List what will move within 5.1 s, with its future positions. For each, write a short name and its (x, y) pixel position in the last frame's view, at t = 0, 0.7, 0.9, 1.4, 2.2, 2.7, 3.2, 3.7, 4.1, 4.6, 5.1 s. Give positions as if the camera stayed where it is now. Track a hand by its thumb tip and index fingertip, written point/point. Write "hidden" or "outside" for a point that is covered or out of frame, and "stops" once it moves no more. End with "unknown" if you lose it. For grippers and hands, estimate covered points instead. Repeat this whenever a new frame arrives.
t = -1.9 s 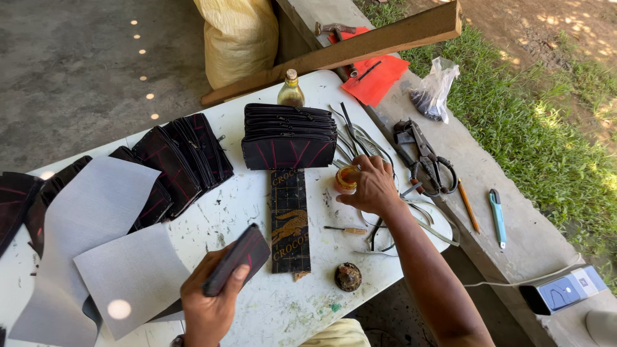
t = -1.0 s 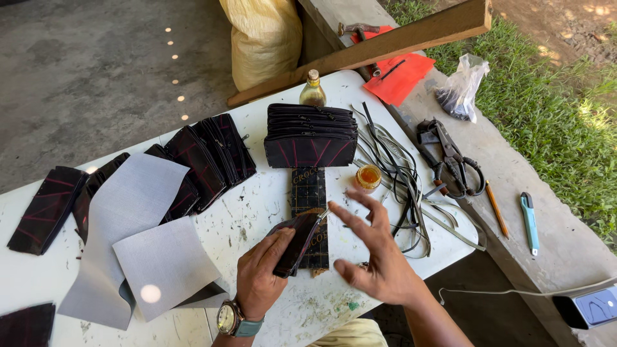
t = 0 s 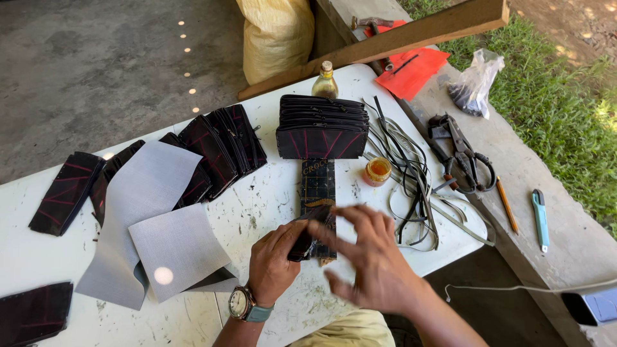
black leather wallet with red stitching: (306, 236) (308, 234) (307, 233) (308, 236) (301, 240) (267, 239) (292, 250) (305, 251) (302, 246) (309, 227) (305, 221)
left hand: (296, 242)/(301, 219) (291, 243)/(299, 218) (295, 243)/(300, 218) (293, 245)/(299, 219) (293, 248)/(291, 226) (274, 253)/(257, 243) (287, 253)/(292, 227) (301, 261)/(308, 233) (297, 249)/(306, 231) (304, 235)/(311, 215) (304, 224)/(312, 208)
right hand: (330, 269)/(316, 222) (331, 294)/(316, 262) (327, 298)/(313, 266) (327, 302)/(309, 266) (350, 240)/(342, 214) (381, 194)/(385, 172) (396, 231)/(383, 193) (369, 250)/(350, 200) (360, 283)/(331, 237) (349, 313)/(320, 250) (331, 323)/(302, 300)

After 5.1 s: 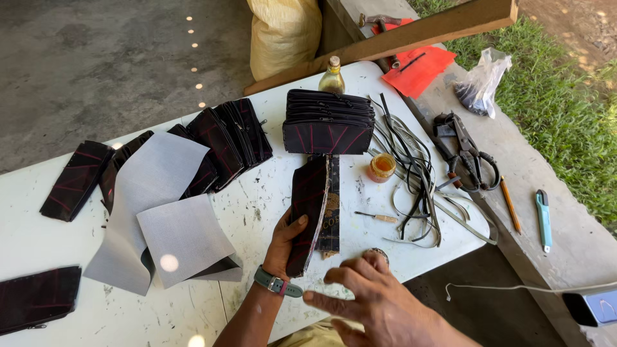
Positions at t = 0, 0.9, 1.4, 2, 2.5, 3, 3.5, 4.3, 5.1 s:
black leather wallet with red stitching: (308, 214) (310, 238) (313, 244) (309, 218) (291, 219) (280, 207) (285, 208) (271, 212) (290, 212)
left hand: (307, 217)/(315, 201) (302, 245)/(312, 222) (307, 246)/(317, 229) (305, 222)/(311, 207) (287, 223)/(294, 205) (276, 222)/(281, 207) (284, 218)/(287, 214) (271, 220)/(273, 212) (285, 222)/(285, 222)
right hand: (330, 314)/(302, 289) (355, 246)/(341, 211) (354, 254)/(339, 208) (335, 294)/(308, 257) (379, 205)/(379, 183) (389, 187)/(386, 172) (344, 228)/(337, 180) (382, 196)/(378, 172) (375, 226)/(376, 191)

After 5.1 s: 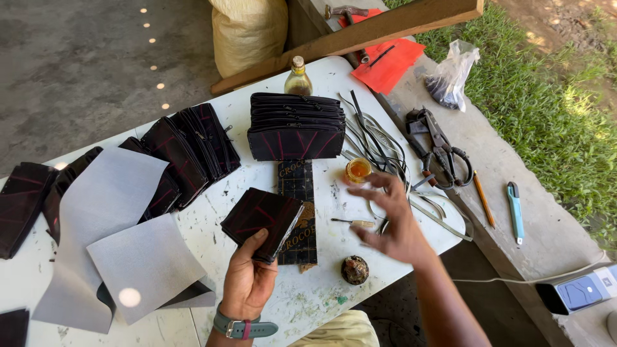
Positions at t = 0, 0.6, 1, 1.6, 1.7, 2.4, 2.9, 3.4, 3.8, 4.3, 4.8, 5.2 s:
black leather wallet with red stitching: (263, 222) (262, 221) (261, 222) (266, 226) (262, 229) (257, 225) (243, 231) (207, 301) (205, 302) (199, 315) (196, 315) (184, 312)
left hand: (258, 233)/(258, 232) (266, 229)/(264, 231) (265, 231)/(263, 220) (263, 238)/(264, 235) (264, 236)/(261, 230) (261, 235)/(259, 226) (243, 258)/(240, 236) (211, 286)/(223, 288) (192, 280)/(219, 287) (208, 292)/(217, 297) (196, 295)/(217, 295) (177, 286)/(201, 293)
right hand: (351, 232)/(349, 196) (308, 273)/(290, 249) (312, 266)/(297, 249) (323, 246)/(315, 203) (322, 242)/(319, 194) (305, 281)/(279, 261) (369, 187)/(367, 157) (375, 192)/(378, 169) (355, 296)/(324, 261) (327, 321)/(300, 273) (329, 333)/(300, 281) (315, 342)/(289, 296)

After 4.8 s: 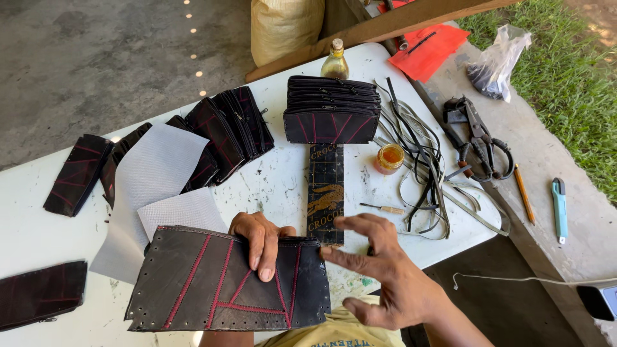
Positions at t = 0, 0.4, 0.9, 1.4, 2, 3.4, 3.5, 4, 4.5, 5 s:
black leather wallet with red stitching: (231, 280) (222, 275) (222, 269) (292, 255) (314, 264) (298, 260) (296, 258) (293, 255) (303, 253) (295, 256)
left hand: (233, 262)/(250, 265) (217, 251)/(237, 260) (217, 250)/(239, 255) (284, 265)/(299, 249) (308, 281)/(316, 270) (309, 287)/(301, 250) (305, 282)/(298, 247) (294, 279)/(294, 264) (299, 285)/(309, 267) (309, 288)/(299, 266)
right hand: (356, 312)/(330, 259) (341, 320)/(319, 272) (347, 315)/(330, 291) (394, 178)/(390, 162) (366, 220)/(348, 185) (352, 271)/(330, 229) (359, 269)/(342, 238) (385, 178)/(388, 161) (396, 228)/(374, 195) (356, 264)/(330, 225)

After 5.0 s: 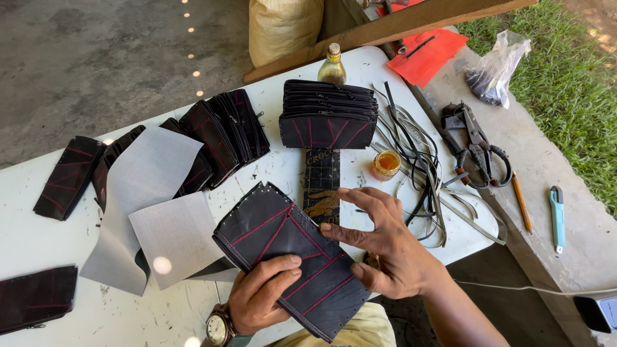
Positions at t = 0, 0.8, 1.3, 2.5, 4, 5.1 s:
black leather wallet with red stitching: (291, 260) (275, 261) (285, 261) (256, 249) (258, 215) (261, 211)
left hand: (305, 293)/(295, 271) (280, 299)/(284, 282) (300, 302)/(290, 283) (276, 290)/(265, 270) (283, 240)/(267, 226) (291, 236)/(269, 220)
right hand: (353, 271)/(327, 230) (401, 176)/(395, 164) (361, 267)/(323, 231) (365, 287)/(339, 249) (361, 278)/(344, 222) (347, 272)/(330, 241)

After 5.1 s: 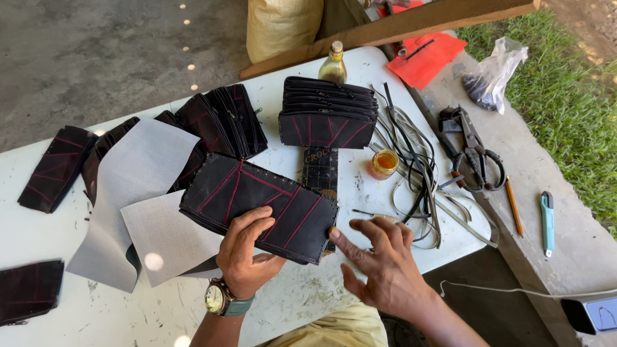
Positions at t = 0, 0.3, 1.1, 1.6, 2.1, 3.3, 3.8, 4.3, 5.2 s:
black leather wallet with red stitching: (260, 208) (260, 206) (282, 272) (301, 293) (302, 292) (289, 282) (297, 292) (292, 285) (294, 247)
left hand: (289, 234)/(269, 217) (263, 234)/(273, 212) (285, 249)/(298, 226) (307, 273)/(328, 247) (309, 271)/(328, 245) (298, 262)/(315, 235) (308, 269)/(327, 242) (301, 264)/(317, 238) (290, 262)/(288, 226)
right hand: (344, 272)/(330, 240) (370, 227)/(376, 197) (406, 222)/(401, 201) (382, 253)/(350, 231) (368, 251)/(344, 219) (399, 176)/(395, 161) (369, 262)/(335, 228) (367, 254)/(346, 232) (387, 179)/(391, 156)

